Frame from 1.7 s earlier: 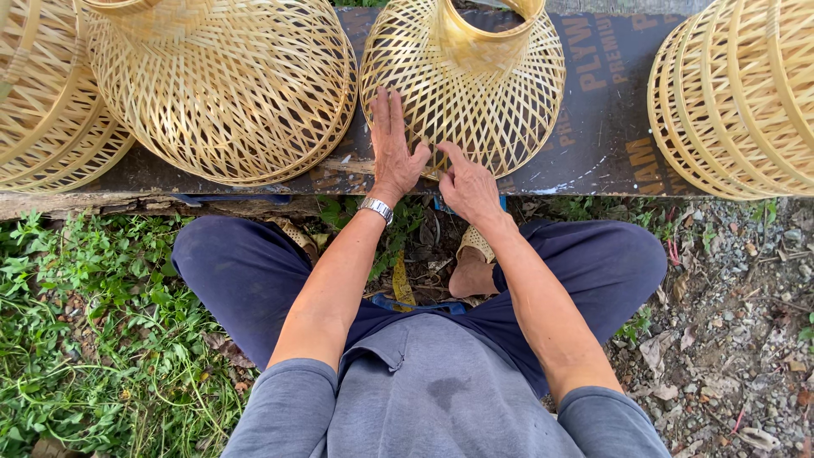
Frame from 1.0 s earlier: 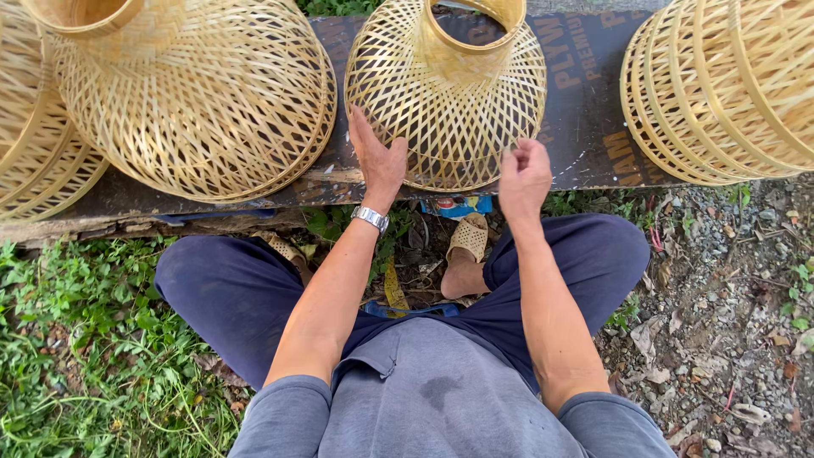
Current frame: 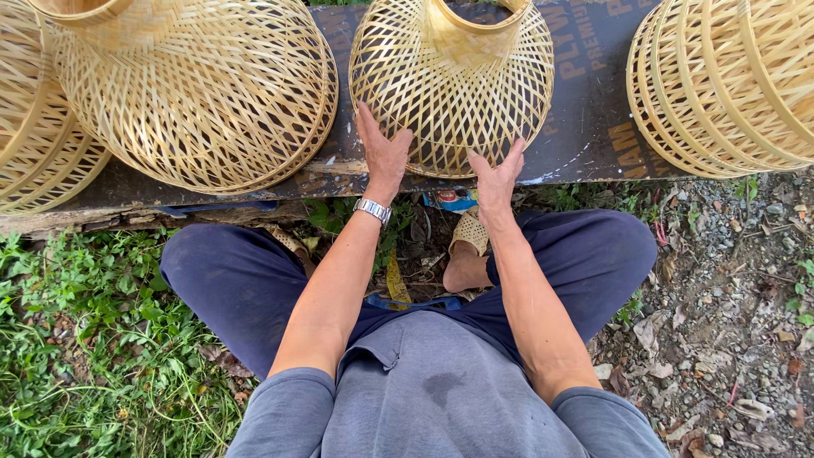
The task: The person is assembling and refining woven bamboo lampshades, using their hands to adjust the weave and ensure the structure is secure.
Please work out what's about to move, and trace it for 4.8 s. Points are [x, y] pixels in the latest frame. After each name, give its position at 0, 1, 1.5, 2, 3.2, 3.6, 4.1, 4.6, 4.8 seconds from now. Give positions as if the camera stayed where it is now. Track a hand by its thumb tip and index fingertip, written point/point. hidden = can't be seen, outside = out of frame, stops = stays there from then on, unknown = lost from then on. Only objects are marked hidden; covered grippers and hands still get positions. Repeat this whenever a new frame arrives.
small bell-shaped woven bamboo lampshade: [452, 76] [456, 77] [475, 58] [477, 57] [487, 52] [479, 55] [488, 86] [464, 91] [465, 94]
left hand: [408, 129]/[357, 101] [395, 108]/[357, 82] [421, 102]/[374, 83] [425, 106]/[380, 81] [438, 92]/[403, 65] [418, 111]/[377, 91] [396, 141]/[367, 121] [412, 138]/[371, 115] [413, 139]/[371, 116]
right hand: [473, 156]/[522, 139] [500, 144]/[532, 127] [509, 134]/[553, 114] [501, 128]/[546, 118] [529, 111]/[550, 95] [485, 29]/outside [534, 75]/[541, 53] [520, 158]/[547, 146] [517, 158]/[531, 138]

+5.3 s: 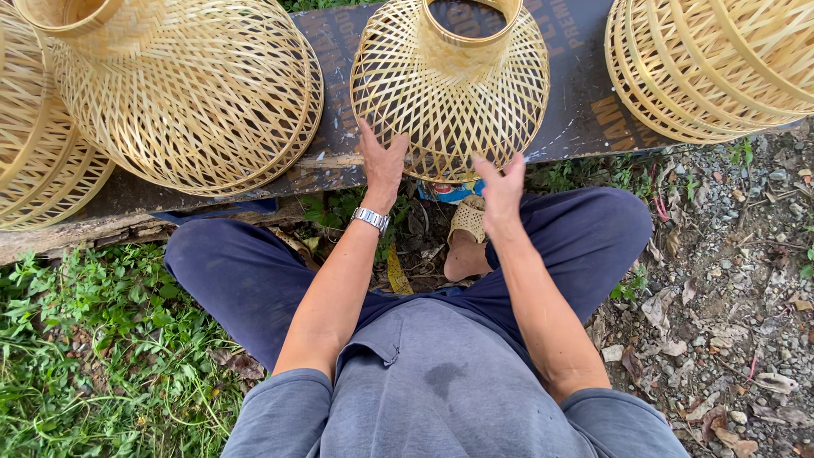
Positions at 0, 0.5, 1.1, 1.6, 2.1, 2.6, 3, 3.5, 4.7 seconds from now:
left hand: [405, 135]/[359, 117] [417, 144]/[369, 122] [425, 147]/[369, 123] [404, 138]/[354, 113] [390, 131]/[365, 103] [389, 131]/[364, 102] [392, 131]/[364, 101] [392, 128]/[362, 99] [384, 120]/[354, 89]
right hand: [478, 157]/[518, 149] [453, 157]/[503, 144] [452, 157]/[506, 145] [445, 170]/[469, 145] [421, 176]/[423, 151] [417, 177]/[422, 154] [418, 177]/[424, 156] [422, 183]/[427, 158] [510, 157]/[525, 146]

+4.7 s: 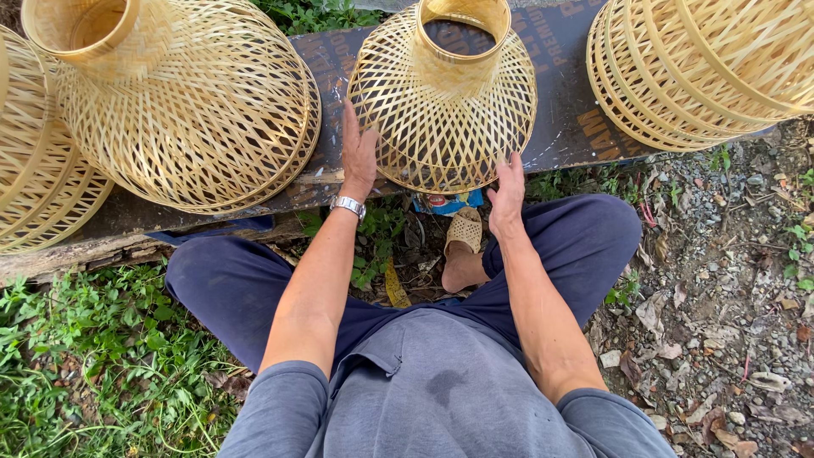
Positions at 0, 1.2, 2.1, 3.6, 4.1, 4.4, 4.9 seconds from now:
small bell-shaped woven bamboo lampshade: [443, 95] [455, 86] [455, 86] [457, 86] [457, 87] [455, 88] [444, 90]
left hand: [379, 129]/[348, 100] [417, 134]/[373, 115] [405, 136]/[366, 121] [401, 136]/[362, 113] [400, 135]/[359, 102] [419, 169]/[382, 126] [388, 144]/[363, 125]
right hand: [503, 161]/[517, 150] [491, 153]/[521, 138] [493, 155]/[521, 137] [512, 148]/[522, 140] [514, 156]/[531, 150] [529, 124]/[541, 111] [515, 138]/[527, 123]

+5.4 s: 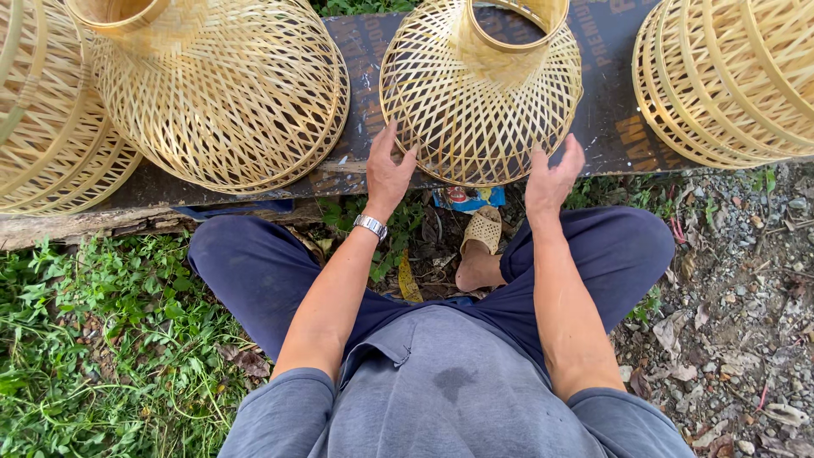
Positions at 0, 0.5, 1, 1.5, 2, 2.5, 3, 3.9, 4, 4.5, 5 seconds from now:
small bell-shaped woven bamboo lampshade: [481, 87] [477, 92] [495, 87] [502, 83] [500, 86] [502, 84] stops
left hand: [415, 150]/[392, 118] [415, 141]/[394, 89] [436, 173]/[418, 129] [431, 105]/[403, 70] [440, 124]/[414, 74] [451, 155]/[435, 84] [446, 149]/[471, 98] [450, 145]/[462, 97] stops
right hand: [534, 147]/[567, 133] [437, 168]/[446, 140] [490, 170]/[522, 120] [487, 169]/[501, 158] [481, 166]/[480, 153] [485, 161]/[483, 152] [485, 163]/[486, 153] [526, 146]/[529, 138] [526, 156]/[530, 148] [510, 162]/[516, 152] [528, 172]/[537, 170]

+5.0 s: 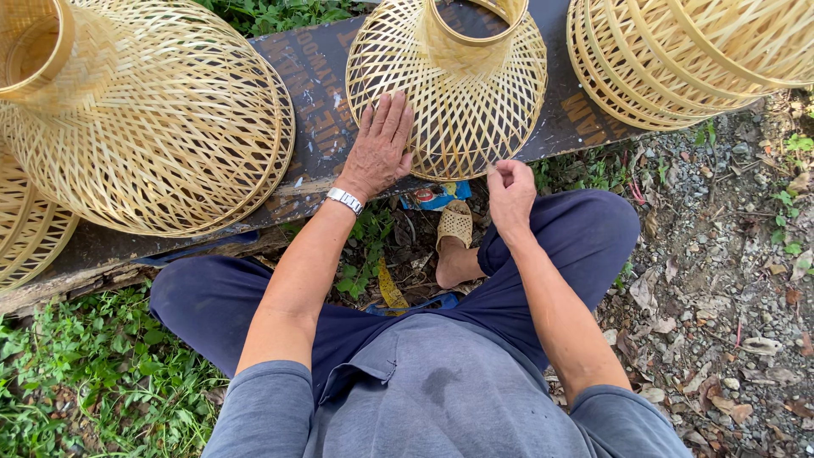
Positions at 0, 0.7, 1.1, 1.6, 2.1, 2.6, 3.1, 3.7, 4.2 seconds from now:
small bell-shaped woven bamboo lampshade: [448, 79] [447, 82] [447, 82] [449, 82] [473, 61] stops
left hand: [406, 153]/[408, 105] [405, 153]/[406, 106] [400, 157]/[395, 108] [375, 110]/[358, 82] [426, 114]/[381, 90] [426, 110]/[383, 95] [419, 110]/[392, 100] [391, 83]/[368, 66] [395, 93]/[373, 76]
right hand: [488, 168]/[496, 165] [454, 165]/[466, 160] [447, 161]/[454, 157] [449, 183]/[468, 168] [461, 148]/[453, 166] [453, 124]/[431, 144] [449, 125]/[429, 139] [537, 119]/[557, 116] [537, 109]/[548, 103]

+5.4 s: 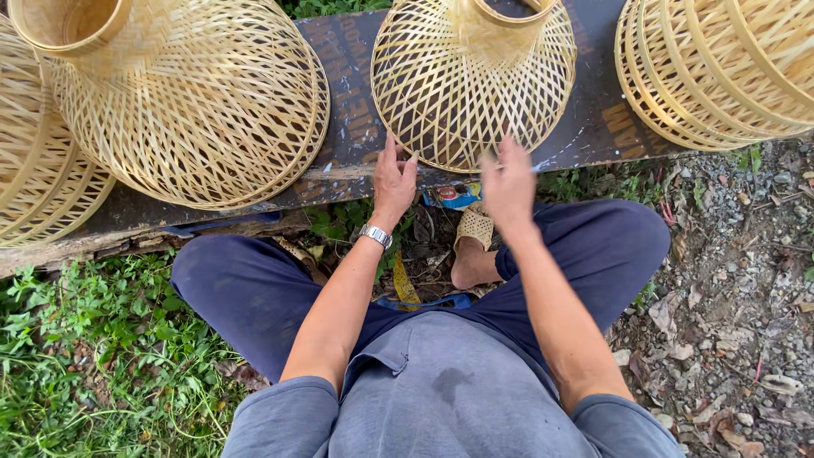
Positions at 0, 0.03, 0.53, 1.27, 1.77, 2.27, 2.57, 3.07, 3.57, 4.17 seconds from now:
small bell-shaped woven bamboo lampshade: [473, 71] [473, 71] [475, 70] [475, 74] [474, 73] [476, 70] [470, 73] [456, 80] stops
left hand: [415, 158]/[391, 128] [415, 158]/[390, 130] [416, 163]/[396, 134] [419, 165]/[398, 136] [418, 166]/[399, 136] [408, 165]/[389, 140] [392, 166]/[373, 143] [412, 145]/[369, 120] [425, 137]/[375, 115] [425, 136]/[375, 113]
right hand: [493, 145]/[509, 127] [476, 161]/[502, 137] [425, 210]/[445, 175] [458, 183]/[490, 162] [451, 193]/[481, 167] [460, 36]/[489, 2] [494, 52]/[505, 28] [520, 142]/[530, 141] [501, 142]/[523, 120] [501, 144]/[526, 123]

